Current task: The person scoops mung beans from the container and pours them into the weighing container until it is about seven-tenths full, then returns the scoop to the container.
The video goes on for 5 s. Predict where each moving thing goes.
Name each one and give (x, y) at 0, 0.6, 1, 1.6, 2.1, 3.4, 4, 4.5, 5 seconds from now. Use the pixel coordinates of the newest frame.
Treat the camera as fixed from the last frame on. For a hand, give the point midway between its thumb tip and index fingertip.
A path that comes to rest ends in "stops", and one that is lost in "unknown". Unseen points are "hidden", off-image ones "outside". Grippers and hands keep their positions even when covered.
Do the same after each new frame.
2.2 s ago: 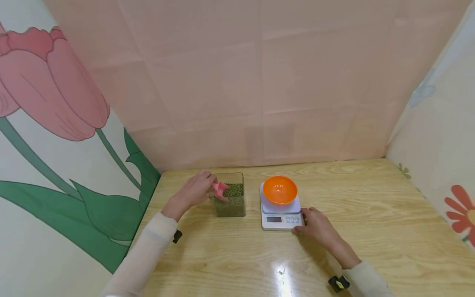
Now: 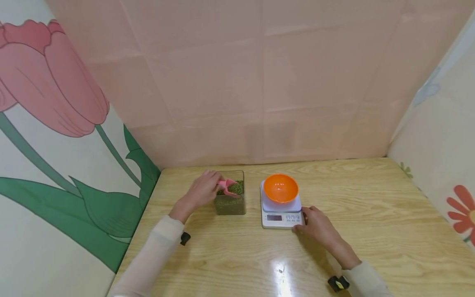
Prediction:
pink plastic scoop: (227, 186) (227, 187) (226, 186) (226, 184) (225, 182) (227, 175) (234, 172) (239, 170) (244, 168)
left hand: (233, 185) (232, 185) (231, 185) (228, 183) (226, 182) (226, 176) (233, 172) (237, 171) (242, 169)

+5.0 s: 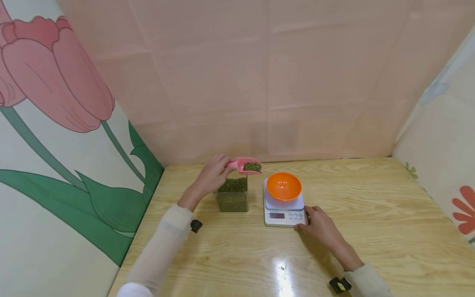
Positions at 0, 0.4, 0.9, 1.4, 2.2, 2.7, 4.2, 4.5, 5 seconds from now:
pink plastic scoop: (247, 166) (254, 166) (260, 169) (264, 171) (268, 174) (267, 175) (265, 174) (263, 172) (254, 172)
left hand: (245, 167) (252, 167) (260, 168) (264, 170) (268, 172) (269, 172) (264, 172) (262, 172) (254, 172)

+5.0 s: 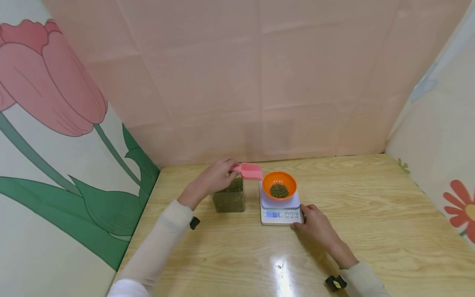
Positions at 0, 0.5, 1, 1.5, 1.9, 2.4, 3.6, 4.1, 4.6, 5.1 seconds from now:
pink plastic scoop: (249, 172) (238, 171) (227, 170) (221, 171) (219, 174) (219, 176) (222, 180) stops
left hand: (249, 172) (237, 170) (226, 170) (220, 171) (219, 172) (220, 172) (226, 179) stops

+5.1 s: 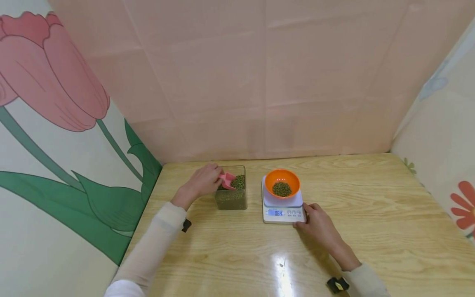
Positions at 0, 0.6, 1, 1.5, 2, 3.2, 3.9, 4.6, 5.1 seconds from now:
pink plastic scoop: (227, 180) (228, 180) (229, 180) (230, 180) (231, 180) (245, 182) stops
clear container of mung beans: (231, 189) (231, 189) (231, 189) (231, 189) (231, 189) (246, 191) stops
left hand: (232, 179) (234, 179) (235, 180) (237, 180) (239, 180) (251, 182) stops

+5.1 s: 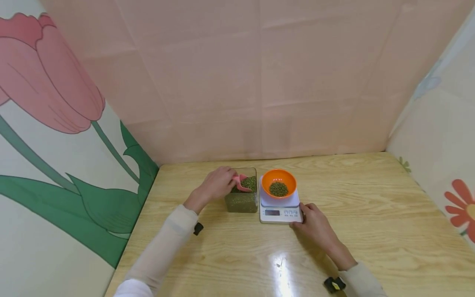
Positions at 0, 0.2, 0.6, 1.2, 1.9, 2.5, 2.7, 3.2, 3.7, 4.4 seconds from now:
pink plastic scoop: (240, 182) (240, 182) (241, 182) (241, 181) (241, 180) (239, 179) (238, 177) (238, 176) (241, 173) (249, 170)
left hand: (247, 181) (246, 180) (246, 180) (244, 180) (242, 179) (239, 177) (238, 177) (237, 175) (239, 173) (247, 171)

